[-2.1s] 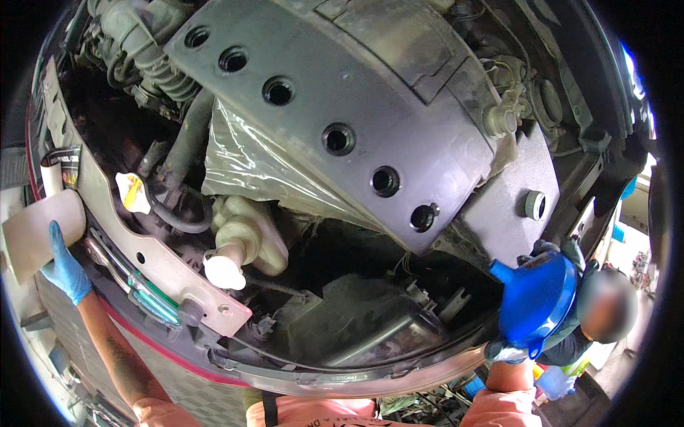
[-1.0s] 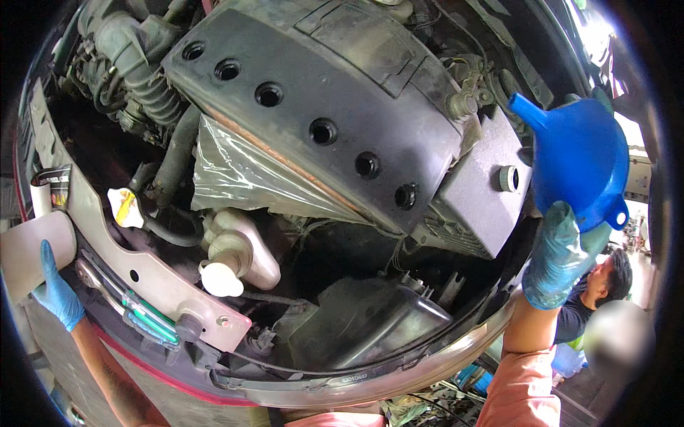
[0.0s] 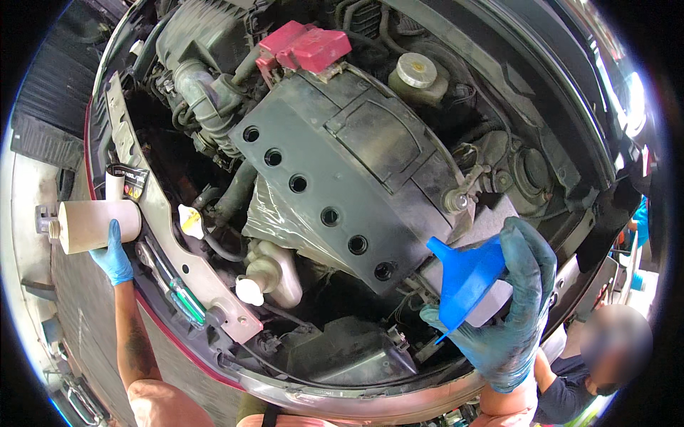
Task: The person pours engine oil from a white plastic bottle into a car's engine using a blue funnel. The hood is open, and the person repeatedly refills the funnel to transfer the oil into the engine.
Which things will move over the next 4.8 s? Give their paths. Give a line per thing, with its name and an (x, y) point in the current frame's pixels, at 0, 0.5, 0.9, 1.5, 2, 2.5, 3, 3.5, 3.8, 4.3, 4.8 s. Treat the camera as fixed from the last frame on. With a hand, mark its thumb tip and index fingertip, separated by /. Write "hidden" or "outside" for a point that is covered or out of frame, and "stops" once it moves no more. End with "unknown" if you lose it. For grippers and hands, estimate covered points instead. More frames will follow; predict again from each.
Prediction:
blue plastic funnel: (468, 280) (446, 280) (451, 337) (435, 339) (481, 257) (497, 242) (532, 235) (434, 231) (445, 217) (364, 254) (364, 231)
white plastic bottle: (96, 225) (102, 230) (93, 233) (91, 232) (93, 221) (94, 209) (94, 204) (94, 209) (96, 208) (126, 230) (250, 292)
left hand: (112, 222)/(96, 218) (117, 226)/(103, 222) (106, 230)/(95, 227) (104, 229)/(92, 226) (108, 216)/(93, 211) (107, 204)/(89, 198) (105, 203)/(90, 197) (106, 205)/(86, 200) (95, 195)/(77, 199) (132, 264)/(117, 197) (257, 348)/(278, 239)
right hand: (428, 323)/(498, 231) (406, 320)/(470, 239) (423, 359)/(497, 268) (421, 369)/(479, 272) (427, 305)/(527, 198) (454, 281)/(530, 195) (489, 264)/(554, 193) (401, 275)/(482, 174) (395, 256)/(492, 149) (347, 293)/(387, 187) (343, 281)/(378, 162)

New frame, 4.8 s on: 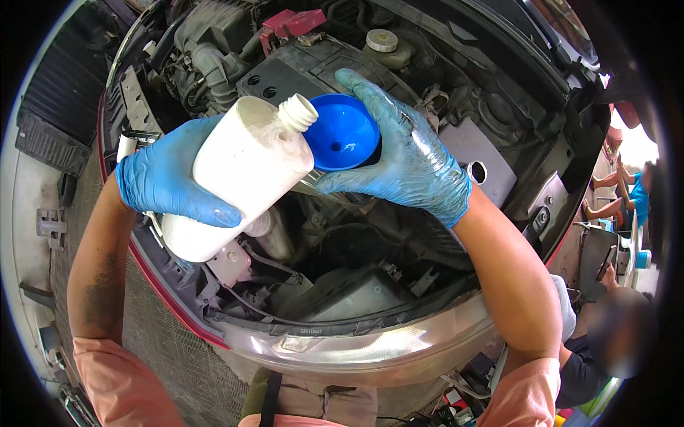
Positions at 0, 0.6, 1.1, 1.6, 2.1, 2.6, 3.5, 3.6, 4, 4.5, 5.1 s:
blue plastic funnel: (340, 133) (331, 138) (335, 131) (351, 116) (356, 108) (359, 108) (356, 95) (368, 83) (370, 111) (359, 107) (376, 91)
white plastic bottle: (240, 176) (210, 190) (223, 178) (227, 151) (135, 183) (140, 195) (144, 222) (144, 221) (146, 216) (142, 206) (143, 175)
left hand: (238, 224)/(270, 144) (216, 236)/(255, 165) (221, 218)/(252, 147) (228, 191)/(236, 117) (135, 197)/(121, 162) (146, 212)/(124, 177) (158, 240)/(106, 203) (158, 238)/(108, 205) (158, 236)/(121, 201) (151, 223)/(117, 188) (150, 215)/(142, 134)
right hand: (326, 187)/(346, 79) (320, 191)/(341, 75) (323, 183)/(342, 76) (342, 158)/(360, 71) (343, 142)/(369, 64) (343, 138)/(376, 76) (327, 135)/(385, 56) (336, 115)/(401, 58) (346, 147)/(397, 69) (335, 147)/(394, 70) (355, 128)/(404, 46)

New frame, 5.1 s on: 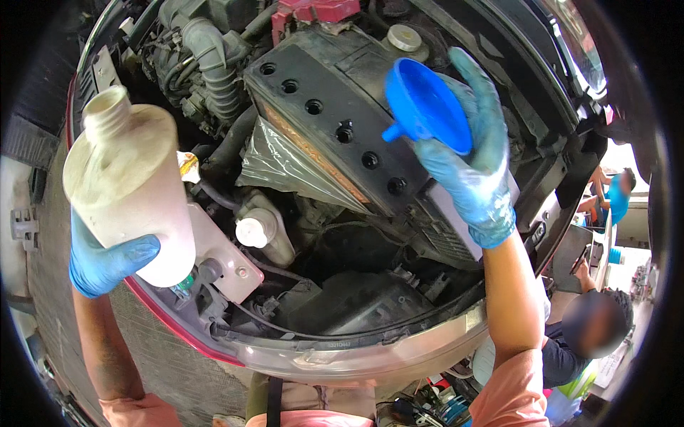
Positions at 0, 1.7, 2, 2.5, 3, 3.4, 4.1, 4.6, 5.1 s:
blue plastic funnel: (425, 108) (398, 133) (395, 131) (397, 123) (413, 113) (414, 114) (351, 126) stops
white plastic bottle: (130, 190) (247, 176) (249, 166) (128, 151) (103, 192) (105, 193) (212, 174) (201, 174) (196, 171)
left hand: (148, 246)/(123, 132) (260, 234)/(289, 146) (259, 230)/(293, 120) (130, 181)/(122, 123) (108, 199)/(79, 180) (113, 206)/(79, 176) (217, 231)/(264, 139) (220, 238)/(261, 155) (209, 224)/(248, 152)
right hand: (408, 150)/(452, 62) (377, 175)/(406, 78) (375, 180)/(404, 76) (383, 172)/(416, 70) (405, 138)/(433, 76) (406, 147)/(437, 77) (332, 181)/(369, 69) stops

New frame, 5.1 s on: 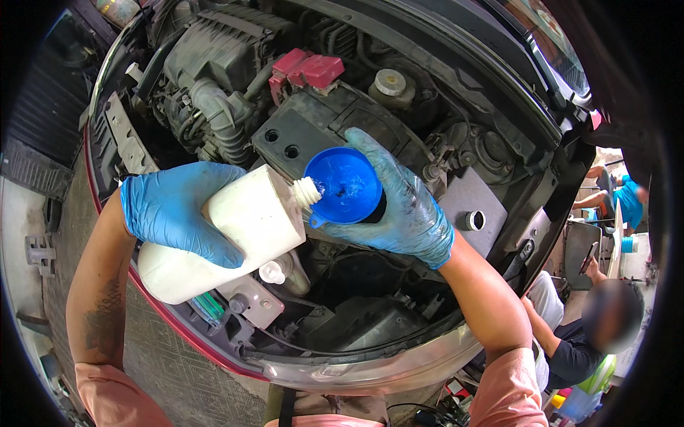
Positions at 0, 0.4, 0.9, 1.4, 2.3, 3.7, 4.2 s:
blue plastic funnel: (342, 186) (344, 185) (348, 183) (374, 169) (351, 186) (340, 191) (349, 183)
white plastic bottle: (227, 235) (226, 233) (247, 210) (143, 237) (210, 242) (233, 236) (255, 212)
left hand: (242, 276)/(263, 214) (238, 278)/(265, 204) (247, 258)/(257, 161) (159, 261)/(111, 204) (200, 296)/(204, 204) (239, 276)/(268, 214) (252, 260)/(266, 167)
right hand: (329, 234)/(352, 135) (331, 233)/(355, 134) (339, 228)/(363, 133) (365, 210)/(391, 126) (342, 237)/(369, 139) (333, 236)/(354, 138) (338, 229)/(368, 133)

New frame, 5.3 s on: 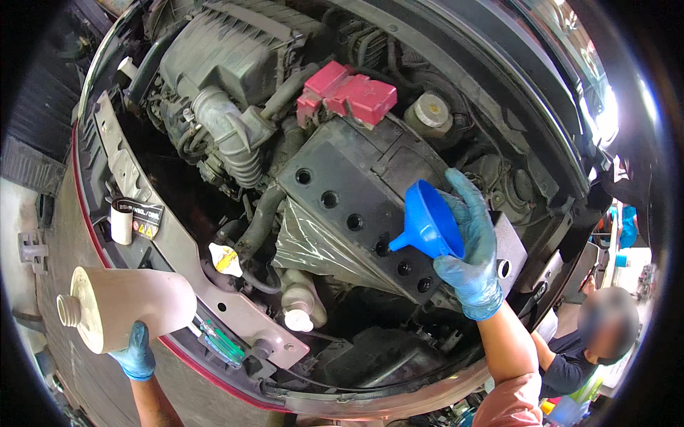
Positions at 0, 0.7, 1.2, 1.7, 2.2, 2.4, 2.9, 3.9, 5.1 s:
blue plastic funnel: (430, 222) (421, 231) (394, 245) (388, 253) (388, 252) (388, 251) (401, 233) (433, 223) (389, 258)
white plastic bottle: (128, 307) (132, 313) (302, 323) (283, 321) (274, 321) (278, 320) (290, 303) (129, 320) (293, 331)
left hand: (135, 319)/(87, 291) (144, 329)/(102, 296) (310, 370)/(335, 282) (294, 365)/(317, 288) (301, 355)/(317, 283) (303, 354)/(322, 282) (296, 361)/(304, 241) (133, 341)/(101, 316) (298, 377)/(323, 297)
right hand: (426, 266)/(451, 172) (411, 286)/(450, 174) (379, 286)/(420, 195) (369, 291)/(413, 203) (366, 291)/(412, 201) (368, 290)/(413, 200) (385, 280)/(425, 180) (437, 266)/(456, 171) (372, 296)/(411, 211)

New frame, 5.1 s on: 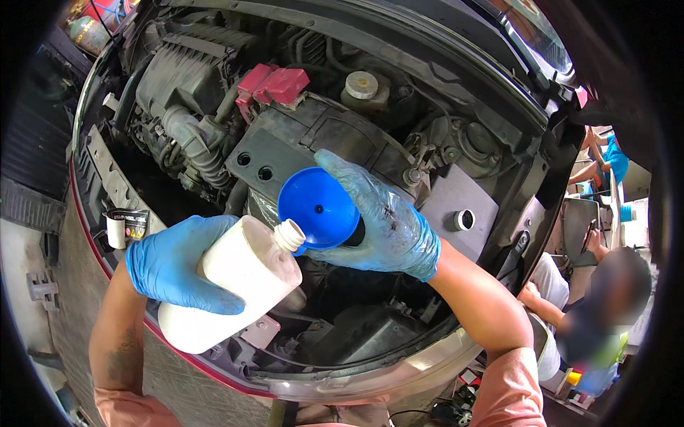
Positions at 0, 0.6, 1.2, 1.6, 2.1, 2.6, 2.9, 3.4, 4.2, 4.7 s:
blue plastic funnel: (318, 209) (317, 205) (336, 190) (357, 174) (351, 194) (374, 161) (368, 175) (347, 194) (338, 191) (350, 181)
white plastic bottle: (235, 282) (221, 275) (230, 244) (150, 260) (133, 287) (140, 302) (142, 307) (147, 292) (138, 271) (140, 270)
left hand: (238, 323)/(266, 254) (238, 303)/(262, 242) (232, 292)/(223, 191) (165, 295)/(131, 226) (140, 299)/(92, 276) (142, 313)/(117, 299) (149, 313)/(124, 306) (165, 301)/(139, 295) (160, 282)/(139, 274) (164, 281)/(140, 274)
right hand: (318, 253)/(323, 159) (315, 250)/(321, 158) (331, 239)/(351, 137) (348, 222)/(376, 122) (348, 244)/(366, 140) (365, 193)/(404, 110) (348, 219)/(398, 117) (343, 244)/(356, 136) (333, 234)/(357, 123) (343, 230)/(371, 122)

